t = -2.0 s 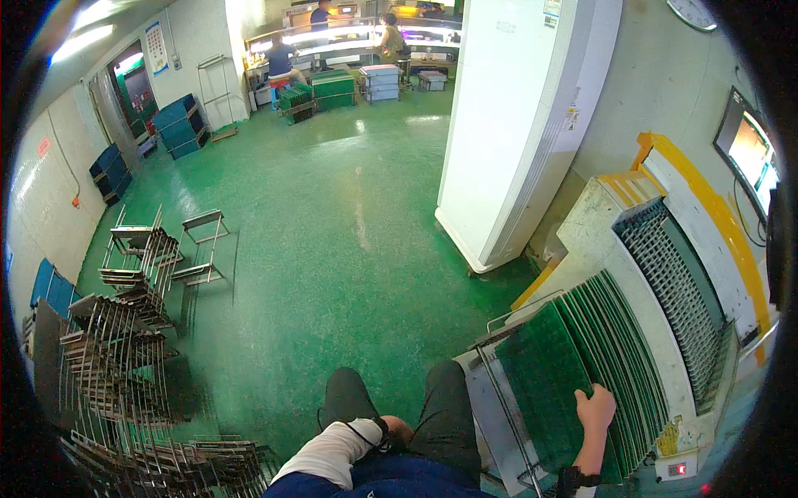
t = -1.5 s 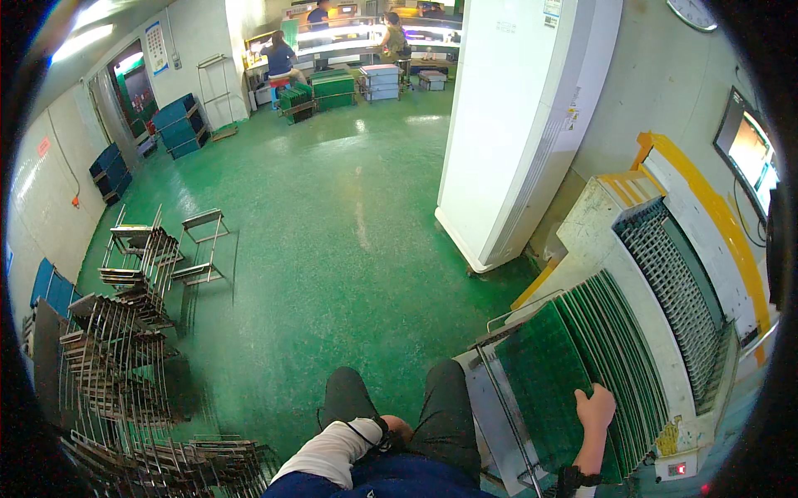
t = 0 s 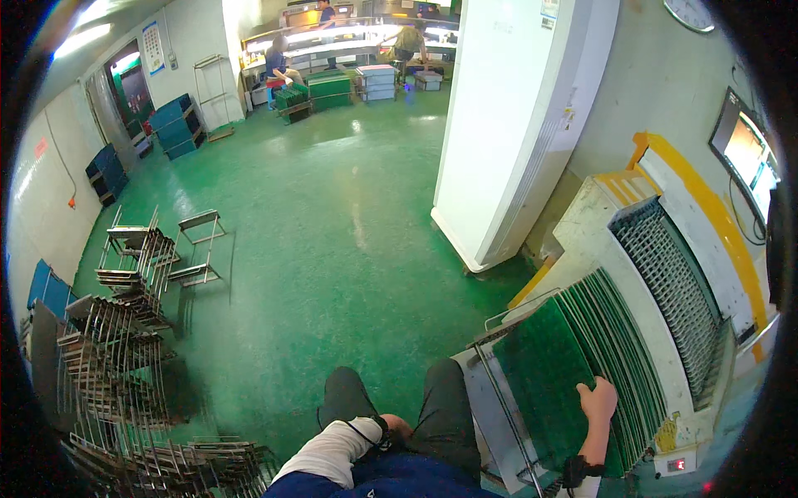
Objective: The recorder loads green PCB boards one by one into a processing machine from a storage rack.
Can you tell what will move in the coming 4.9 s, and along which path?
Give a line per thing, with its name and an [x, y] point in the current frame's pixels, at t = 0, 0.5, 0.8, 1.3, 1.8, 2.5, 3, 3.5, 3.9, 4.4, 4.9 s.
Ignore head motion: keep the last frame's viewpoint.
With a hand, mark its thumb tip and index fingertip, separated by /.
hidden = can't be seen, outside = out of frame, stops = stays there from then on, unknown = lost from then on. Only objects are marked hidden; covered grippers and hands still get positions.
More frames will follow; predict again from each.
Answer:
green PCB board: [545, 380] [548, 378] [595, 377] [671, 332] [682, 320] [688, 277] stops
left hand: [404, 446]/[412, 438] [409, 435]/[414, 430] [413, 437]/[415, 434] [406, 435]/[409, 434] [390, 431]/[393, 429] [380, 428]/[384, 424] [378, 428]/[381, 423] [371, 429]/[376, 424] [384, 440]/[388, 439] [396, 444]/[400, 440] [408, 402]/[411, 402]
right hand: [579, 389]/[594, 384] [587, 383]/[597, 378] [654, 383]/[659, 373] [706, 393]/[698, 385] [679, 364]/[677, 366] [675, 324]/[664, 330] [659, 309]/[670, 303] [662, 300]/[673, 297] [636, 326]/[643, 316] [583, 399]/[598, 380] [574, 381]/[582, 382]

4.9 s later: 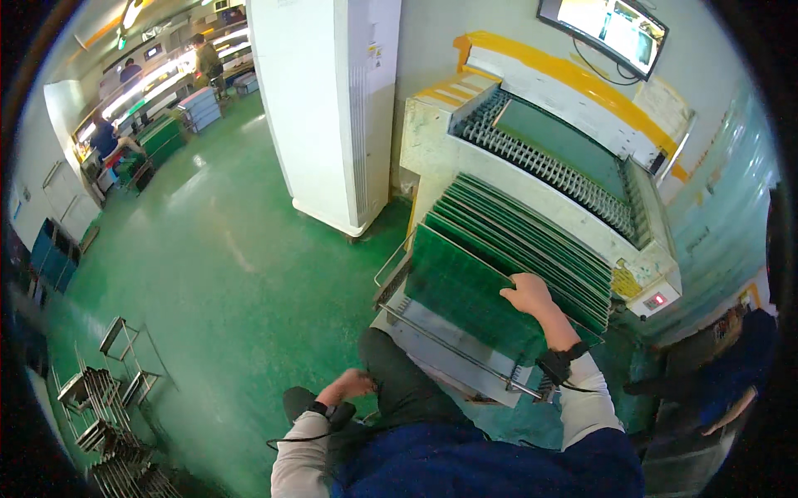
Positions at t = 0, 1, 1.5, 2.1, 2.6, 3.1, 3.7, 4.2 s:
green PCB board: [480, 293] [485, 296] [482, 297] [504, 276] [584, 183] [565, 200] [565, 194] [571, 191]
left hand: [369, 387]/[372, 385] [423, 324]/[418, 320] [404, 311]/[401, 274] [411, 321]/[403, 274] [407, 321]/[400, 275] [403, 324]/[397, 276] stops
right hand: [501, 292]/[511, 289] [512, 293]/[522, 287] [516, 292]/[525, 285] [558, 273]/[569, 267] [664, 223]/[650, 218] [592, 244]/[588, 248] [577, 236]/[567, 238] [574, 225]/[565, 227]

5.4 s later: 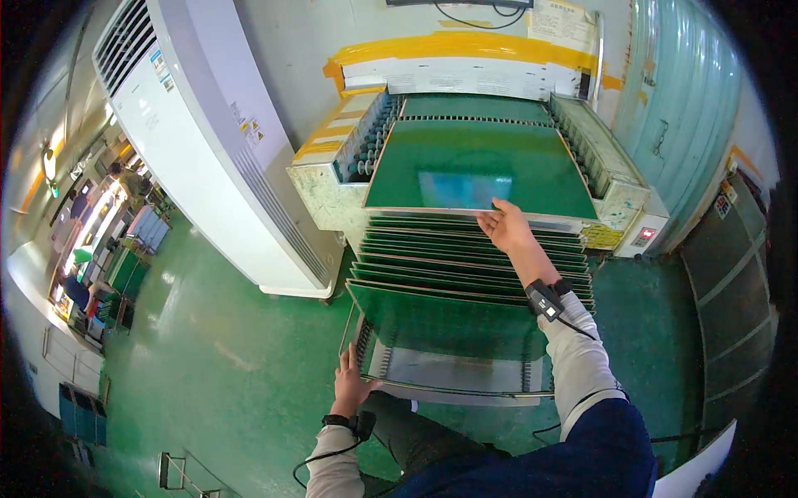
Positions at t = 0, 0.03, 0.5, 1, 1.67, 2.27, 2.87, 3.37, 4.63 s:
green PCB board: [480, 168] [479, 168] [477, 165] [430, 177] stops
right hand: [493, 198]/[490, 202] [493, 198]/[490, 202] [492, 198]/[482, 204] [460, 307]/[458, 294] [468, 309]/[474, 298] [467, 304]/[468, 278] [468, 303]/[467, 279] [467, 304]/[467, 278] [466, 306]/[467, 289]

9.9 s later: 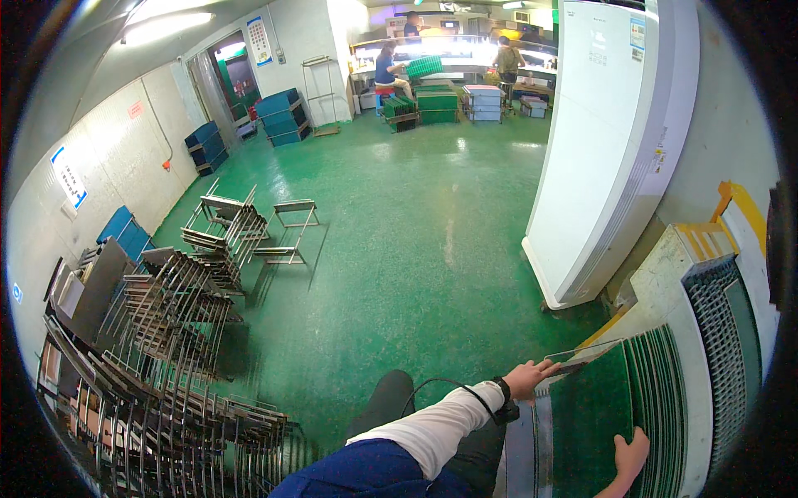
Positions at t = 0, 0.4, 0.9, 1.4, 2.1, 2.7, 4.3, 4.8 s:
green PCB board: [592, 426] [592, 426] [592, 426] [592, 426] [592, 426] [592, 426] [708, 377] [735, 378]

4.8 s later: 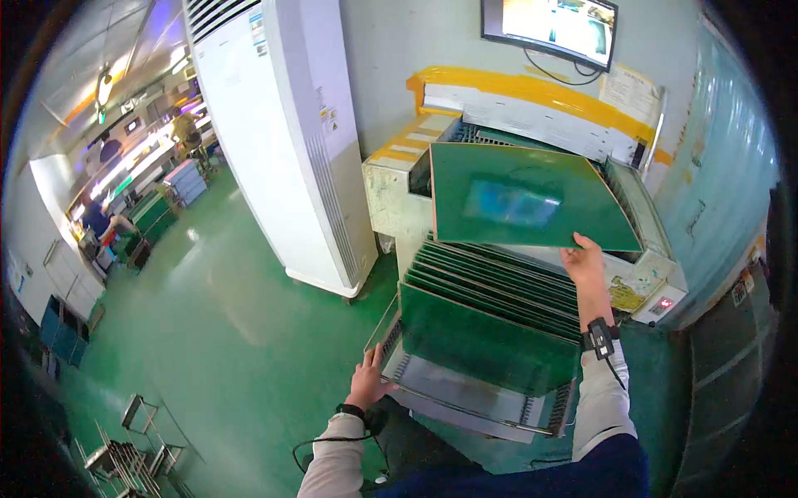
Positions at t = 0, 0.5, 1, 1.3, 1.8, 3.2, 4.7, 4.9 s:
green PCB board: [526, 199] [521, 186] [517, 176] stops
right hand: [570, 230]/[571, 231] [547, 210]/[540, 215] [541, 209]/[527, 219] [534, 209]/[523, 223] [512, 214]/[516, 203] [498, 334]/[499, 314] [494, 330]/[504, 322] [495, 331]/[503, 322]

